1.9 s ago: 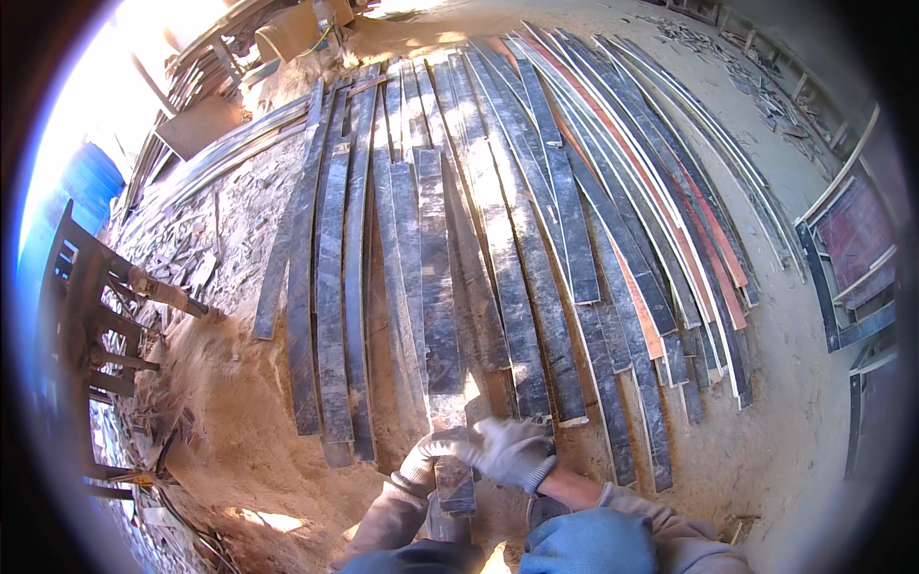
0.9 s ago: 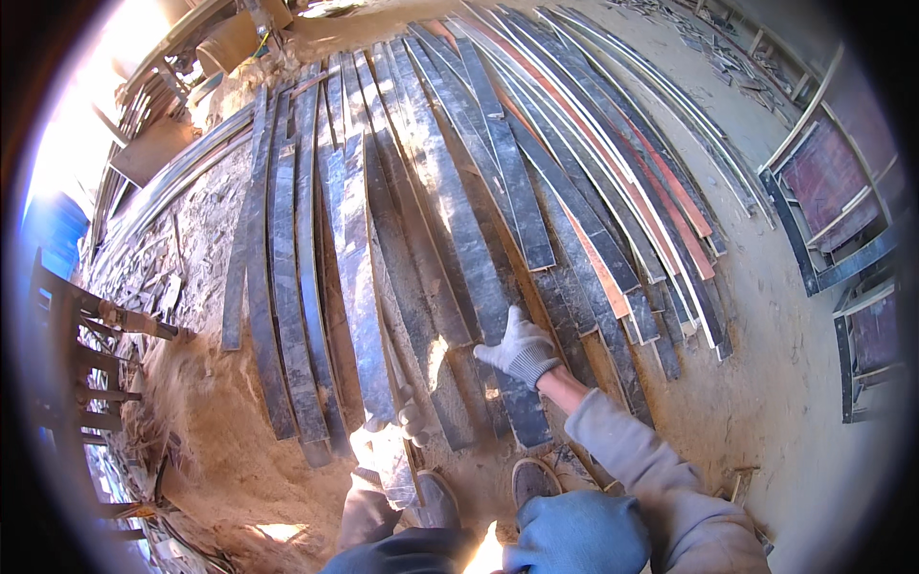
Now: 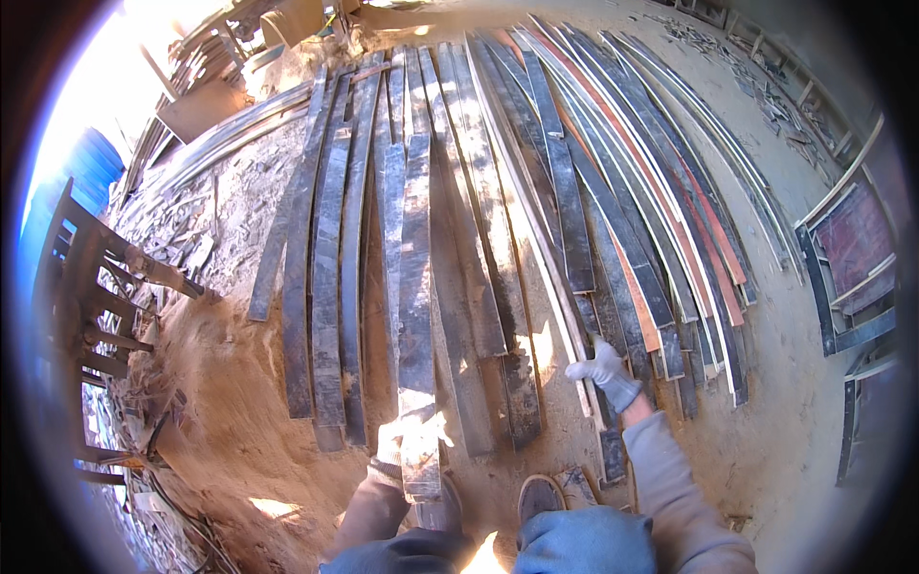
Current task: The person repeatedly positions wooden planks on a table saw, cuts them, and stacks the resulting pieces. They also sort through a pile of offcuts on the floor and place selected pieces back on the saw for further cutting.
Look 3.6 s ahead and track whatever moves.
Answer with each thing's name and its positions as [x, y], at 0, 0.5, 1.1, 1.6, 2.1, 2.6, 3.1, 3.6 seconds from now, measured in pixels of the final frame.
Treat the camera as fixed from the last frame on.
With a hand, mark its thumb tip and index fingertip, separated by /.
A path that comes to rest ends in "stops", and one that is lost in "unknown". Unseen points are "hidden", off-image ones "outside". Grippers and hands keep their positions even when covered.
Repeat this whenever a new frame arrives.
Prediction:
short dark plank bundle: [416, 294] [382, 300] [343, 307] [370, 303] [404, 307] [428, 338] [664, 423] [736, 542]
long dark planks with pale edges: [543, 244] [530, 247] [526, 254] stops
left hand: [403, 420]/[430, 410] [371, 420]/[412, 386] [345, 412]/[381, 377] [401, 409]/[412, 387] [468, 429]/[429, 392] [463, 443]/[453, 426] [506, 456]/[527, 428] [482, 408]/[440, 376]
right hand: [562, 374]/[566, 338] [556, 375]/[583, 341] [442, 380]/[478, 322] [462, 377]/[505, 332] [423, 357]/[468, 333] [421, 362]/[425, 363] [654, 408]/[659, 402] [764, 501]/[763, 512]

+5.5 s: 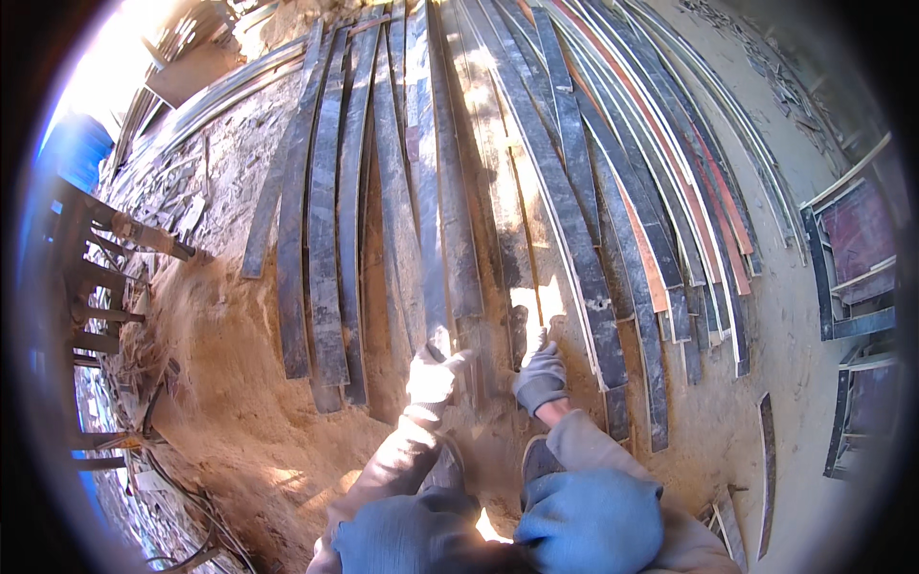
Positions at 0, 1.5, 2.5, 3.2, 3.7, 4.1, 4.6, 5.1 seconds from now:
long plank bundle with a white-stained face: [523, 215] [494, 206] [570, 172] [501, 198] [475, 206] [501, 241] [499, 208] [504, 197]
long dusty grey plank: [398, 215] [398, 215] [398, 215] [401, 216] [408, 217] [392, 232] [375, 209] [372, 195]
left hand: [470, 352]/[445, 358] [487, 365]/[499, 359] [472, 350]/[410, 323] [456, 355]/[405, 317] [455, 342]/[429, 310] [410, 339]/[391, 323] [424, 367]/[400, 334] [406, 365]/[392, 328]
right hand: [516, 372]/[550, 332] [484, 390]/[528, 343] [608, 352]/[620, 311] [504, 379]/[550, 342] [495, 373]/[494, 348] [531, 363]/[521, 346] [535, 368]/[546, 341] [535, 380]/[545, 355]

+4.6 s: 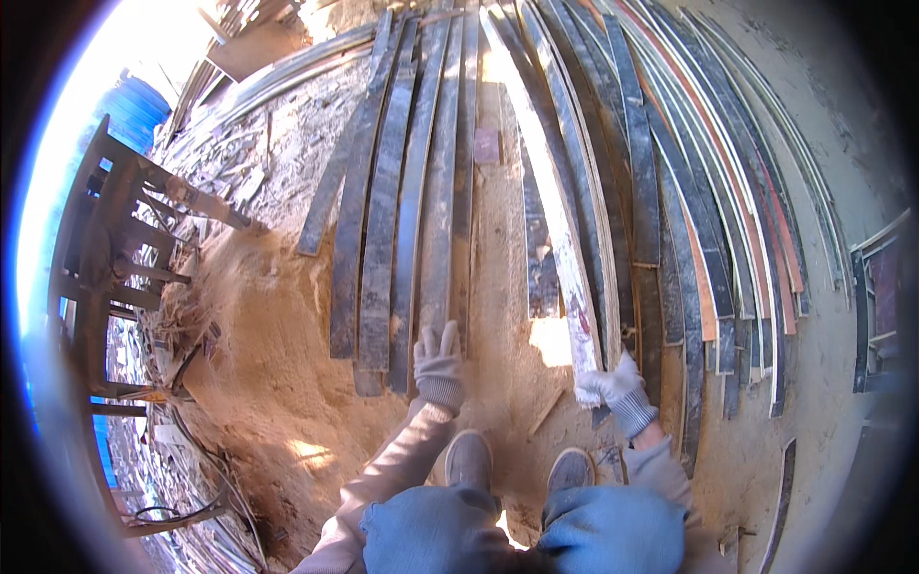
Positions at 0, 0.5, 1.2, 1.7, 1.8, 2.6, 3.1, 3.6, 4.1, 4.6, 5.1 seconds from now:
long plank bundle with a white-stained face: [564, 215] [571, 205] [534, 210] [536, 227] [536, 224] [533, 223] [529, 190] [352, 116] [149, 25] [156, 22] [82, 130]
long dusty grey plank: [439, 201] [438, 187] [481, 209] [508, 220] [507, 217] [506, 218] [498, 187] hidden hidden hidden hidden
left hand: [469, 364]/[450, 328] [452, 359]/[444, 322] [502, 390]/[488, 349] [505, 358]/[507, 341] [508, 355]/[509, 340] [542, 360]/[522, 352] [534, 359]/[534, 350] [385, 308]/[413, 325] unknown
right hand: [579, 381]/[594, 355] [578, 393]/[591, 369] [520, 364]/[536, 348] [529, 386]/[539, 376] [521, 385]/[527, 373] [529, 383]/[525, 386] [505, 393]/[509, 370] [360, 348]/[400, 323] unknown

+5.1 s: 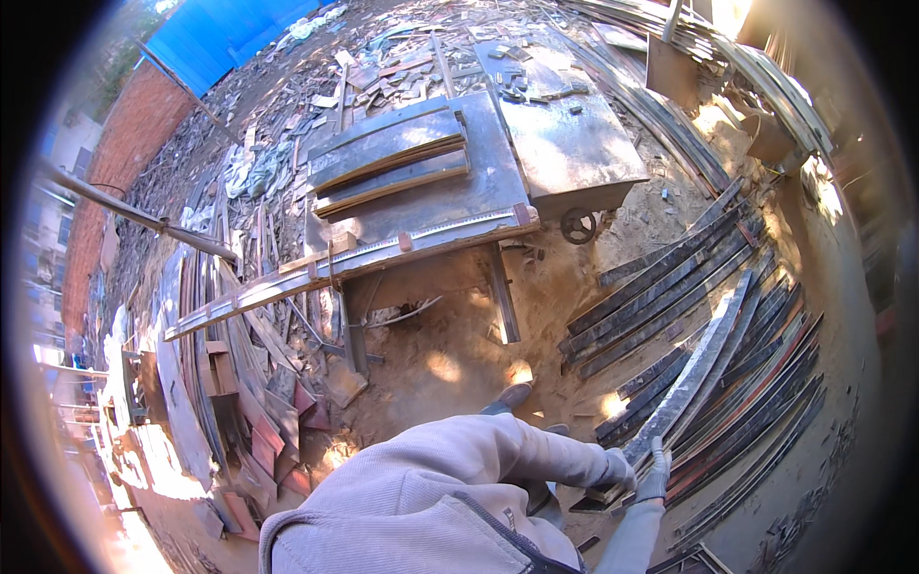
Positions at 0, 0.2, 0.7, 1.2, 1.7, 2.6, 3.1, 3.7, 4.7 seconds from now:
long plank bundle with a white-stained face: [692, 376] [685, 377] [674, 422] [614, 468] [629, 473] [413, 220] [392, 206] [400, 207] [402, 205]
left hand: [637, 493]/[621, 483] [639, 475]/[620, 476] [609, 448]/[597, 446] [627, 439]/[622, 464] [593, 518]/[589, 525] [449, 227]/[461, 222] [396, 195]/[414, 205] [427, 221]/[429, 200] [416, 216]/[424, 199]
right hand: [662, 440]/[659, 439] [657, 433]/[642, 430] [641, 461]/[636, 458] [518, 551]/[543, 541] outside [651, 347]/[680, 318] [544, 156]/[534, 138] [473, 190]/[484, 157] [465, 190]/[467, 188]

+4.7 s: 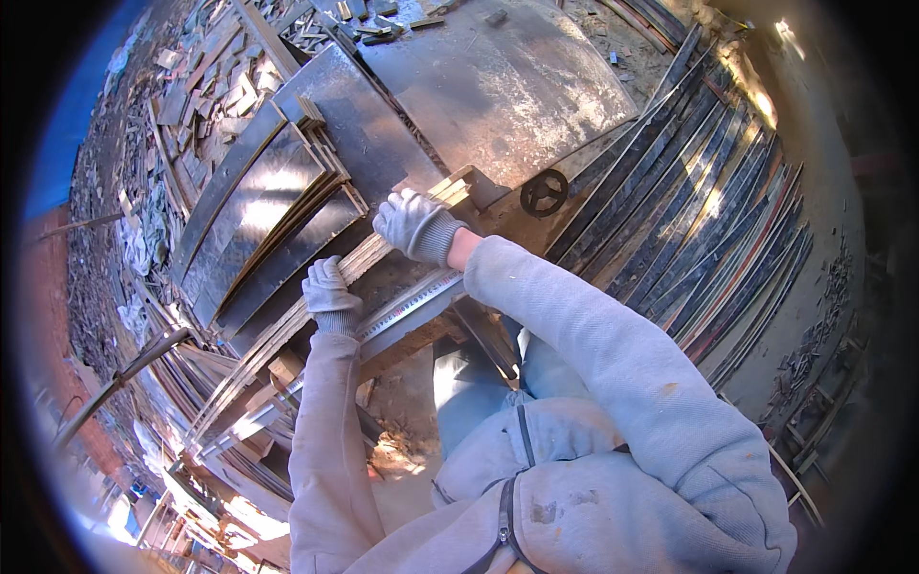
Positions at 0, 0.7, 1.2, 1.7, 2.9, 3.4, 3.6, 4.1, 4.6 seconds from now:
long plank bundle with a white-stained face: [319, 298] [300, 306] [297, 297] [296, 292] [283, 288] [278, 287] [280, 291] [297, 303] [339, 354]
left hand: [343, 285]/[338, 257] [340, 280]/[328, 262] [338, 265]/[322, 251] [342, 256]/[313, 248] [331, 250]/[305, 245] [329, 244]/[301, 239] [330, 250]/[307, 244] [282, 341]/[300, 332] [312, 383]/[331, 337]
right hand: [388, 230]/[390, 223] [405, 228]/[395, 215] [389, 210]/[381, 195] [379, 214]/[376, 200] [372, 209]/[363, 195] [372, 205]/[360, 188] [374, 210]/[364, 196] [534, 168]/[520, 124] [756, 268]/[786, 227]

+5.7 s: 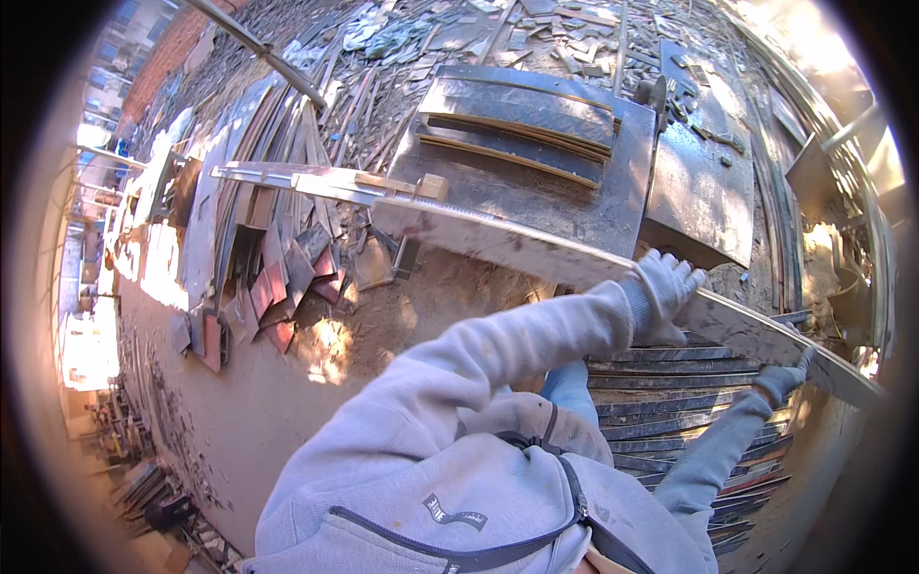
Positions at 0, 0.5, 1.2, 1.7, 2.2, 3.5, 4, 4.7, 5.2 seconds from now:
long plank bundle with a white-stained face: [661, 287] [655, 262] [620, 275] [640, 268] [646, 252] [646, 245] [643, 241] [639, 234] [635, 233]
left hand: [683, 341]/[694, 272] [605, 245]/[612, 223] [569, 236]/[561, 206] [565, 223]/[563, 207] [564, 213]/[559, 199] [565, 200]/[562, 191] [567, 198]/[563, 191] [570, 193]/[565, 186] [573, 191]/[566, 184]
right hand: [812, 347]/[796, 327] [800, 319]/[788, 312] [755, 327]/[743, 317] [753, 318]/[740, 312] [705, 302]/[714, 258] [715, 290]/[712, 265] [713, 291]/[712, 261] [702, 286]/[705, 250] [700, 294]/[704, 267]

